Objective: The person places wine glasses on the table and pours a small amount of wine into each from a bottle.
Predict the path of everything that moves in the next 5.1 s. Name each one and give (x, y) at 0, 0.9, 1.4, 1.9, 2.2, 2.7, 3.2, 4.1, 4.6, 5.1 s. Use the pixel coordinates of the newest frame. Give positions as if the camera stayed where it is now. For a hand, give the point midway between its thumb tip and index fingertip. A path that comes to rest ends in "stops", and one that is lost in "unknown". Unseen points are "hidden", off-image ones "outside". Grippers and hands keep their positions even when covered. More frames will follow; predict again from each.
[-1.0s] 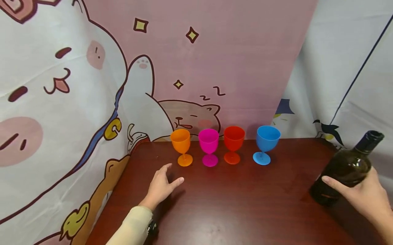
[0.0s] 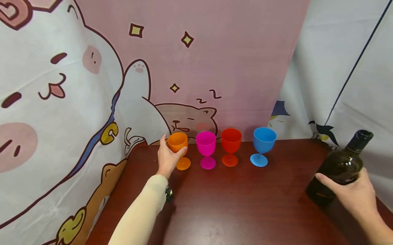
orange plastic goblet: (179, 147) (184, 160) (201, 167) (204, 168) stops
dark green wine bottle: (336, 172) (330, 167) (297, 149) (261, 154) (258, 155) (259, 154) (259, 153) (259, 154) (255, 158) (243, 170)
left hand: (180, 141) (187, 153) (205, 160) (208, 161) stops
right hand: (335, 169) (326, 164) (298, 148) (264, 153) (258, 155) (256, 155) (256, 155) (256, 156) (254, 158) (243, 169)

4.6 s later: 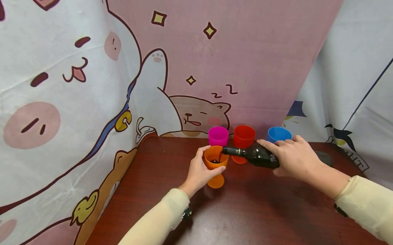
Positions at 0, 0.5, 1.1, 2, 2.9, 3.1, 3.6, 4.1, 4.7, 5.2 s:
orange plastic goblet: (216, 163) (216, 164) (217, 164) (217, 164) (207, 161) (202, 159) (198, 156) (198, 151) stops
dark green wine bottle: (272, 157) (258, 168) (277, 171) (318, 175) (323, 180) stops
left hand: (222, 157) (221, 157) (222, 157) (222, 158) (211, 154) (206, 153) (202, 149) (201, 145) (201, 143) (201, 142)
right hand: (269, 157) (256, 167) (276, 170) (324, 170) (325, 176) (326, 178) (326, 177) (324, 176) stops

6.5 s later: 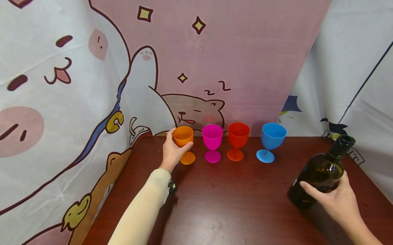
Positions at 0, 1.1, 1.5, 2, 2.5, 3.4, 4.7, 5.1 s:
magenta plastic goblet: (212, 142) (212, 142) (213, 141) (214, 139) (223, 164) (229, 169) stops
dark green wine bottle: (319, 176) (319, 176) (319, 176) (319, 176) (317, 174) (284, 157) (293, 147) (295, 147)
left hand: (187, 136) (214, 136) (216, 136) (218, 132) (229, 156) (237, 162) stops
right hand: (318, 173) (319, 173) (319, 172) (318, 174) (314, 171) (283, 158) (290, 147) (292, 148)

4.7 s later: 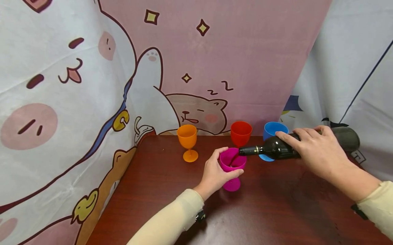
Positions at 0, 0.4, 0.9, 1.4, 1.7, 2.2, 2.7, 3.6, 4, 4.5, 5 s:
magenta plastic goblet: (233, 165) (233, 166) (233, 165) (232, 166) (232, 165) (232, 165) (231, 166) (232, 165) (228, 156) (219, 139) (216, 136)
dark green wine bottle: (294, 145) (296, 144) (297, 144) (291, 148) (285, 153) (270, 156) (310, 161) (340, 169) stops
left hand: (240, 159) (239, 159) (239, 159) (239, 158) (239, 158) (239, 158) (239, 159) (239, 158) (234, 148) (223, 132) (220, 129)
right hand: (291, 145) (293, 146) (294, 146) (289, 147) (283, 154) (272, 157) (312, 157) (337, 165) stops

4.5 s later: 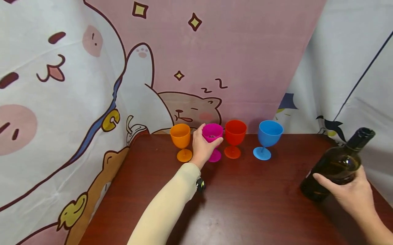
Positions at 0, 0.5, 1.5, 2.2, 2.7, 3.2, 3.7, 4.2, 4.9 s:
red plastic goblet: (235, 137) (235, 137) (235, 137) (232, 167) (224, 166) stops
dark green wine bottle: (335, 169) (334, 170) (335, 170) (334, 169) (288, 160) (279, 149) (282, 144) (284, 142) (285, 142)
left hand: (218, 131) (214, 128) (245, 128) (240, 159) (231, 157) stops
right hand: (333, 165) (333, 166) (333, 167) (331, 167) (292, 161) (280, 150) (280, 146) (283, 144) (283, 142)

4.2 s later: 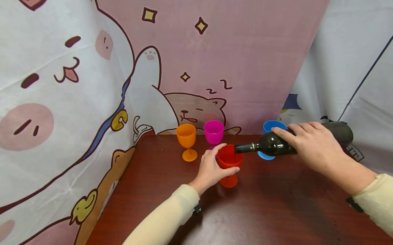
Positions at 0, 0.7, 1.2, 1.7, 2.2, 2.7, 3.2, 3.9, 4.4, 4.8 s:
dark green wine bottle: (289, 141) (290, 141) (290, 140) (289, 140) (289, 140) (288, 140) (272, 154) (330, 165) (344, 169) (345, 170)
right hand: (287, 143) (288, 141) (288, 140) (287, 141) (285, 141) (284, 141) (273, 155) (326, 160) (339, 164) (342, 164)

